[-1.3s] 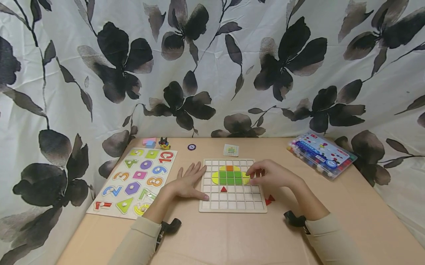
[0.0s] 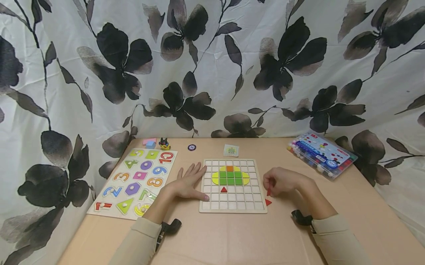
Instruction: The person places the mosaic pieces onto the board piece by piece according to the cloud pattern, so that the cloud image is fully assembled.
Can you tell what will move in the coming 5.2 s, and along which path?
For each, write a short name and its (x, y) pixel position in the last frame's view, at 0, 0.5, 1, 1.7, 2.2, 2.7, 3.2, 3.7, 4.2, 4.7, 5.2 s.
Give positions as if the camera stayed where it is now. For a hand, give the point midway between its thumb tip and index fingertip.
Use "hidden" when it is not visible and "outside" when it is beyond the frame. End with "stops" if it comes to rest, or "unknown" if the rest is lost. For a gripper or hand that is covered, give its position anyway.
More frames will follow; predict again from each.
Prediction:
red triangle mosaic piece: (269, 192) (268, 190) (261, 181) (240, 177) (232, 185) (231, 190) stops
right hand: (270, 194) (268, 191) (261, 182) (240, 179) (230, 187) (230, 192) (230, 192) (242, 182) (266, 196) (267, 201) (267, 198)

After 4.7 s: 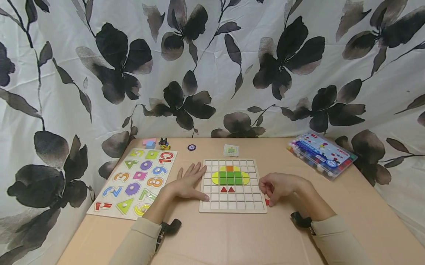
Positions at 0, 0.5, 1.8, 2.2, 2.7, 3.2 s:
red triangle mosaic piece: (268, 202) (267, 195) (257, 179) (247, 178) (240, 186) hidden
right hand: (267, 201) (267, 197) (256, 180) (246, 180) (238, 188) unknown

